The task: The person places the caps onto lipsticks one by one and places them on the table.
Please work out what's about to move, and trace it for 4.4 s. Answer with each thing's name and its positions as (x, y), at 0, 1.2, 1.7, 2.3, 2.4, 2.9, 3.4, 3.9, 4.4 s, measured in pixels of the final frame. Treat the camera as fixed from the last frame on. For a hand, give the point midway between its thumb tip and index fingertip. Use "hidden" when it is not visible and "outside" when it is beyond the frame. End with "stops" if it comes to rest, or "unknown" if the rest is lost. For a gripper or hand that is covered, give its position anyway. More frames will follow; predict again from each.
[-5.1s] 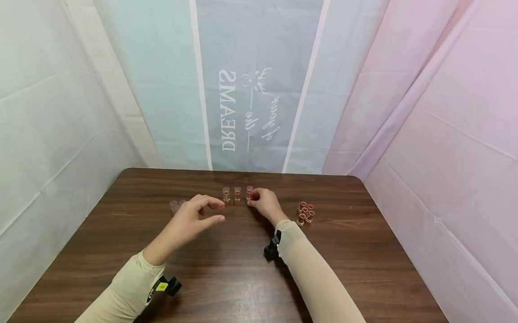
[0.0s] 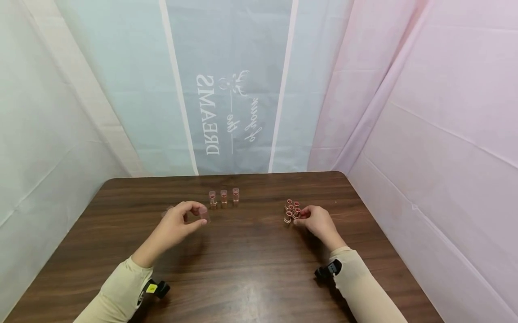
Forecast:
clear pink lipstick cap: (202, 211) (203, 213) (208, 215) (212, 212) (212, 207) (223, 202) (228, 207) stops
rose-gold lipstick: (297, 214) (277, 189) (240, 206) (234, 213) (233, 215) stops
left hand: (208, 219) (210, 220) (213, 221) (218, 218) (218, 214) (228, 208) (233, 215) stops
right hand: (302, 220) (279, 198) (243, 214) (237, 222) (235, 224) stops

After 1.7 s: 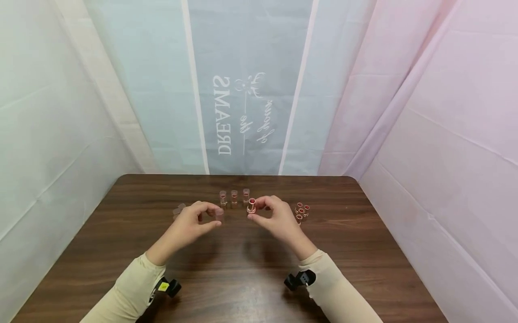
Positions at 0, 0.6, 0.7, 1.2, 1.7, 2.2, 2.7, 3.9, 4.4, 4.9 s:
clear pink lipstick cap: (219, 214) (224, 211) (224, 206) (236, 201) (240, 207) (241, 208) (243, 209) (243, 207) (222, 200) (220, 205)
rose-gold lipstick: (252, 206) (244, 214) (244, 215) (240, 219) (242, 218) (243, 218) (244, 218) (241, 215) (222, 208) (220, 211)
left hand: (224, 220) (229, 217) (229, 213) (239, 207) (245, 215) (245, 216) (246, 218) (221, 213) (209, 204) (200, 199)
right hand: (254, 215) (247, 223) (246, 224) (242, 228) (243, 225) (244, 224) (244, 226) (242, 223) (225, 213) (223, 217)

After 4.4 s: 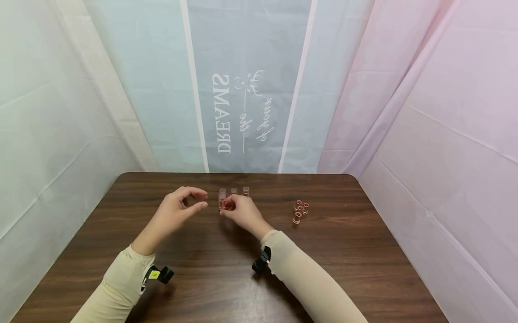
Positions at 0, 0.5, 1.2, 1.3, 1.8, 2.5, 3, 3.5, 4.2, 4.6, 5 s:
clear pink lipstick cap: (178, 216) (178, 216) (178, 216) (178, 216) (178, 216) (178, 216) (178, 215) (177, 210) (213, 206) stops
left hand: (209, 202) (200, 197) (194, 195) (191, 194) (181, 202) (175, 214) (181, 220) (178, 215) (218, 212) (223, 217) (221, 216)
right hand: (224, 211) (222, 215) (223, 215) (223, 214) (248, 207) (258, 218) (265, 212) (274, 206) (307, 192) (311, 203) (309, 211)

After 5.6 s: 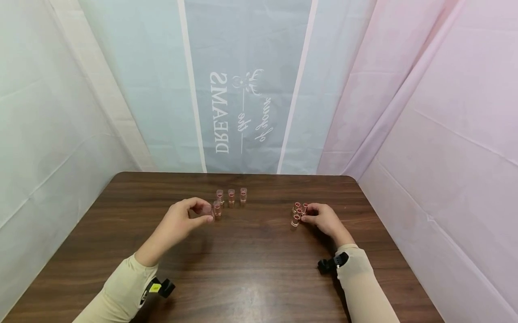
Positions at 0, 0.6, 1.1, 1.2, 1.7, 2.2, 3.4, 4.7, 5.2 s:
clear pink lipstick cap: (207, 210) (207, 210) (212, 211) (212, 211) (214, 212) (217, 214) (219, 217) (231, 203) (230, 204)
rose-gold lipstick: (304, 209) (313, 187) (278, 199) (269, 204) (242, 215) (228, 226) (222, 226) (230, 209) (230, 209)
left hand: (214, 216) (214, 216) (218, 218) (218, 220) (219, 220) (220, 219) (226, 225) (192, 196) (182, 194)
right hand: (307, 217) (313, 195) (278, 210) (270, 215) (244, 224) (229, 234) (223, 234) (232, 214) (232, 216)

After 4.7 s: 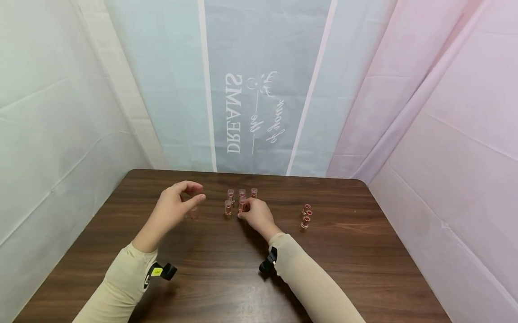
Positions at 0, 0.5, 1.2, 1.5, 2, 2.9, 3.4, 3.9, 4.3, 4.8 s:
clear pink lipstick cap: hidden (186, 209) (186, 209) (186, 209) (187, 209) (195, 213) (210, 216) (221, 218) (236, 224) (239, 215)
rose-gold lipstick: (305, 223) (305, 223) (305, 223) hidden hidden (305, 223) (305, 224) (302, 217) (269, 217) (253, 224)
left hand: (206, 195) (196, 192) (186, 209) (188, 213) (190, 214) (200, 220) (216, 223) (227, 226) (241, 232) (245, 222)
right hand: (243, 214) (242, 216) (257, 214) (270, 222) (284, 237) (310, 231) (308, 230) (303, 225) (269, 225) (255, 232)

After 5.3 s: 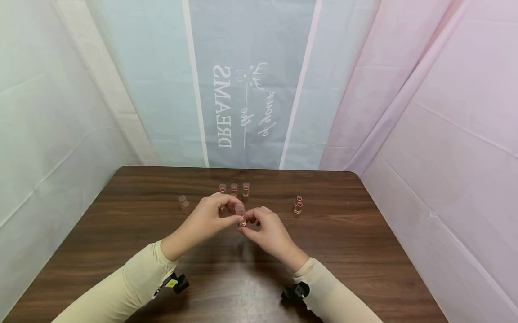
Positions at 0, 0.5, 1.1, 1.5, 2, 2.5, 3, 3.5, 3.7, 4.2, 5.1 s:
clear pink lipstick cap: (240, 210) (241, 216) (241, 221) (254, 202) (249, 196) stops
rose-gold lipstick: (242, 223) (243, 224) (242, 228) (251, 210) (248, 202) stops
left hand: (245, 217) (247, 223) (242, 228) (234, 221) (228, 216) (210, 199) (193, 189) (191, 189) (193, 191) (180, 195) (187, 203)
right hand: (243, 227) (244, 231) (242, 233) (252, 216) (250, 204) (248, 206) (249, 205) (260, 210) (268, 220) (283, 227) (307, 216)

